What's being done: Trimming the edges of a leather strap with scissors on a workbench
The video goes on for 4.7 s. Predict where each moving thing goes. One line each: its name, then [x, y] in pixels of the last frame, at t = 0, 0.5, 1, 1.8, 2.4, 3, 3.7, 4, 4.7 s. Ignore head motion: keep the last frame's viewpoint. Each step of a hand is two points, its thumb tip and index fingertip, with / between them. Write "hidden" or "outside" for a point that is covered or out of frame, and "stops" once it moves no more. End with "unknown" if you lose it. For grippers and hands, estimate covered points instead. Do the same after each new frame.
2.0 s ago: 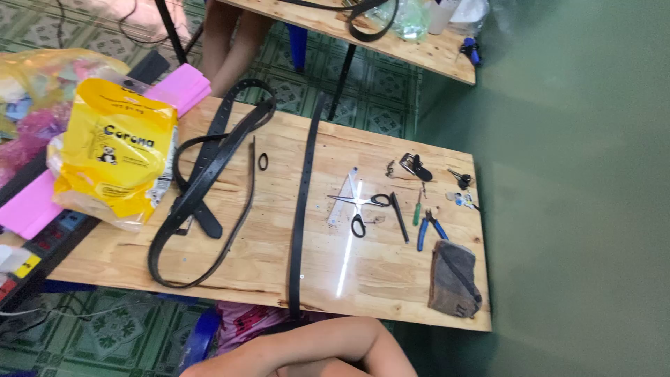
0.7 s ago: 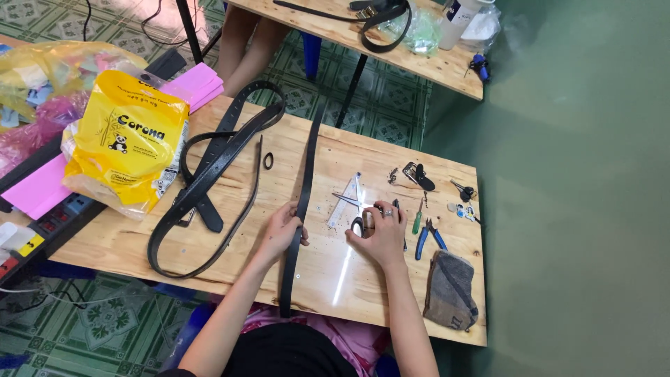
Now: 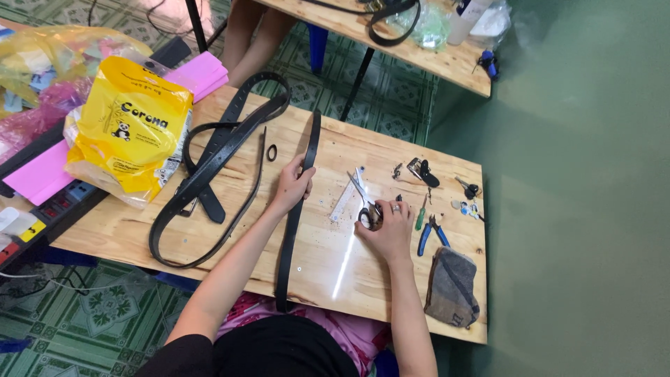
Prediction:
black-handled scissors: [365, 201] [367, 204] [377, 202] [382, 206] [386, 204] [390, 202] [378, 217] [387, 212] [382, 213]
left hand: [313, 170]/[315, 158] [315, 180]/[318, 162] [311, 184]/[318, 162] [311, 185]/[317, 164] [312, 185]/[317, 165] [313, 185]/[318, 165] [311, 184]/[314, 166] [315, 186]/[320, 168] [318, 193]/[325, 169]
right hand: [357, 226]/[376, 205] [363, 224]/[376, 200] [383, 215]/[376, 198] [400, 214]/[379, 206] [386, 223]/[377, 207] [371, 216]/[378, 193] [374, 216]/[389, 191] [385, 210]/[381, 193] [381, 208]/[374, 200]

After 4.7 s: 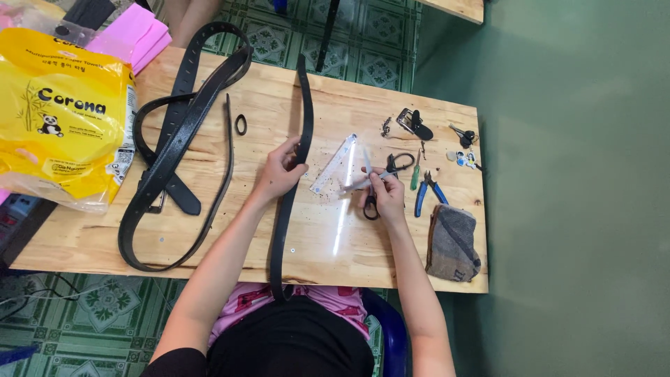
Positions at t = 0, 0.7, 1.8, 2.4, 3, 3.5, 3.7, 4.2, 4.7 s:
black-handled scissors: [375, 179] [359, 187] [349, 187] [346, 183] [345, 184] [346, 181] [346, 182] [350, 179] [348, 176]
black leather strap without buckle: [293, 180] [312, 179] [313, 180] [316, 178] stops
left hand: [301, 168]/[305, 139] [318, 182]/[327, 150] [317, 185]/[331, 155] [318, 187]/[332, 153] [319, 187]/[332, 154] [314, 186]/[328, 155] stops
right hand: [373, 174]/[364, 167] [357, 179]/[343, 175] [344, 188]/[341, 178] [340, 193]/[343, 176] [341, 192]/[342, 177] [346, 190]/[343, 176] [349, 189]/[345, 179] [352, 186]/[350, 179] [354, 181]/[352, 178]

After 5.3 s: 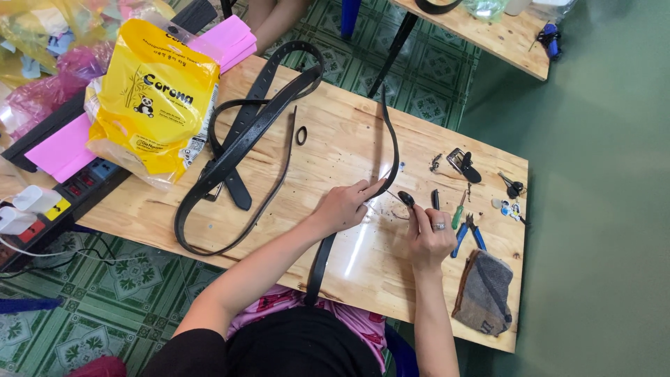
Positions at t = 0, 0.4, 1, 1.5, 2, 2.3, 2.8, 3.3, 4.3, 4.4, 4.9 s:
black-handled scissors: [408, 204] [406, 206] [392, 206] [400, 212] [403, 213] [403, 213] [404, 213] [397, 213] [391, 214] [392, 219] [395, 221]
left hand: [358, 206]/[386, 179] [376, 197]/[384, 185] [375, 189]/[374, 188] [374, 190]/[375, 187] [375, 190]/[377, 188] [375, 190]/[376, 189] [376, 190]/[377, 188] [368, 184]/[375, 184] [368, 181]/[373, 191] stops
right hand: [411, 207]/[414, 208] [407, 210]/[409, 208] [400, 211]/[399, 207] [408, 216]/[401, 216] [406, 217]/[405, 220] [404, 217]/[401, 218] [407, 216]/[405, 215] [404, 215]/[398, 213] [403, 219]/[395, 213] [405, 222]/[397, 216] [406, 225]/[397, 219]

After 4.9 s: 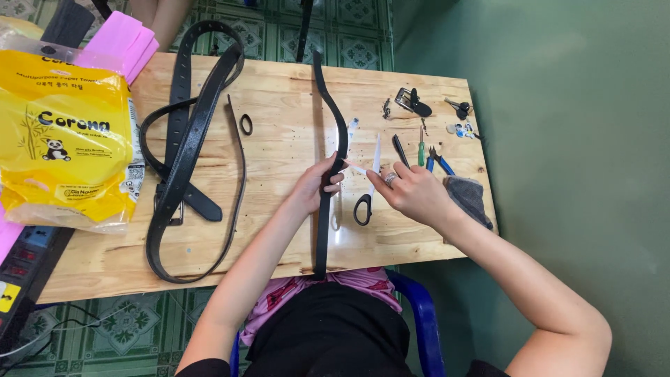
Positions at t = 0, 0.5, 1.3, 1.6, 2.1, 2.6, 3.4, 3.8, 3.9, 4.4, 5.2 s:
left hand: [338, 151]/[343, 161] [342, 152]/[347, 165] [342, 155]/[350, 168] [344, 157]/[350, 169] [344, 159]/[350, 170] [342, 160]/[348, 169] [344, 161]/[349, 170] [343, 159]/[350, 172] stops

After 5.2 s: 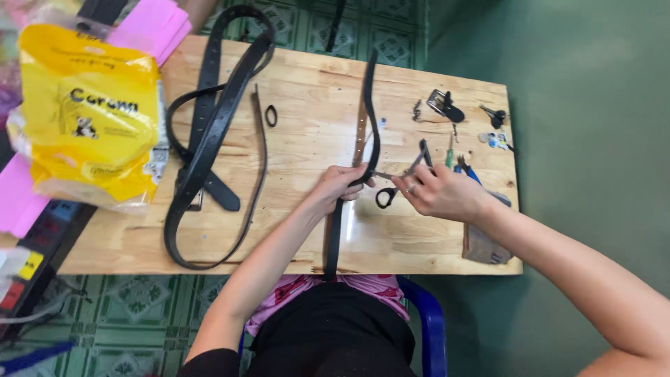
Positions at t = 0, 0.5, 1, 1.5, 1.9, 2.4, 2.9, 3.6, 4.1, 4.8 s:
black-handled scissors: [401, 179] [392, 184] [402, 179] [397, 184] [399, 182] [398, 174] [386, 161] [397, 173] stops
black leather strap without buckle: [365, 175] [364, 174] [368, 174] [365, 176] [365, 174] [366, 171] [353, 162] stops
left hand: [368, 165]/[374, 179] [368, 165]/[374, 177] [372, 164]/[376, 174] [373, 161]/[379, 171] [370, 162]/[376, 173] [370, 159]/[376, 170] [359, 148]/[362, 151] [353, 152]/[355, 147] stops
right hand: [414, 183]/[402, 181] [405, 185]/[398, 183] [406, 185]/[400, 179] [405, 191]/[398, 182] [414, 184]/[401, 180] [403, 183]/[396, 172] [399, 166]/[395, 159] [408, 176]/[408, 176] [403, 176]/[404, 179] [396, 174]/[399, 174]

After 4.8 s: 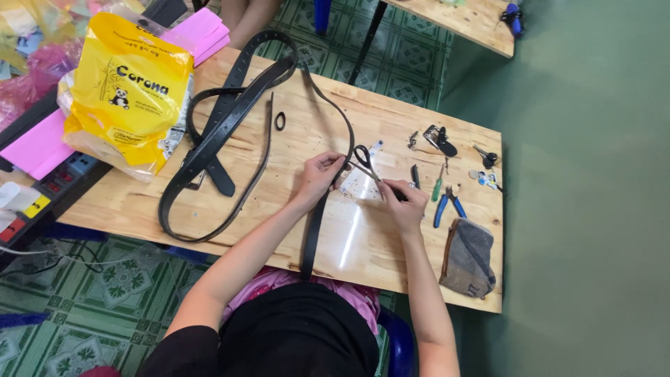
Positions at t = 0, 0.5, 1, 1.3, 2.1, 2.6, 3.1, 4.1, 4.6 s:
right hand: [379, 182]/[381, 182] [376, 183]/[377, 176] [384, 189]/[380, 175] [378, 192]/[381, 177] [392, 188]/[404, 187] [392, 184]/[402, 173] [392, 189]/[398, 174] [398, 181]/[388, 168] [379, 190]/[387, 173]

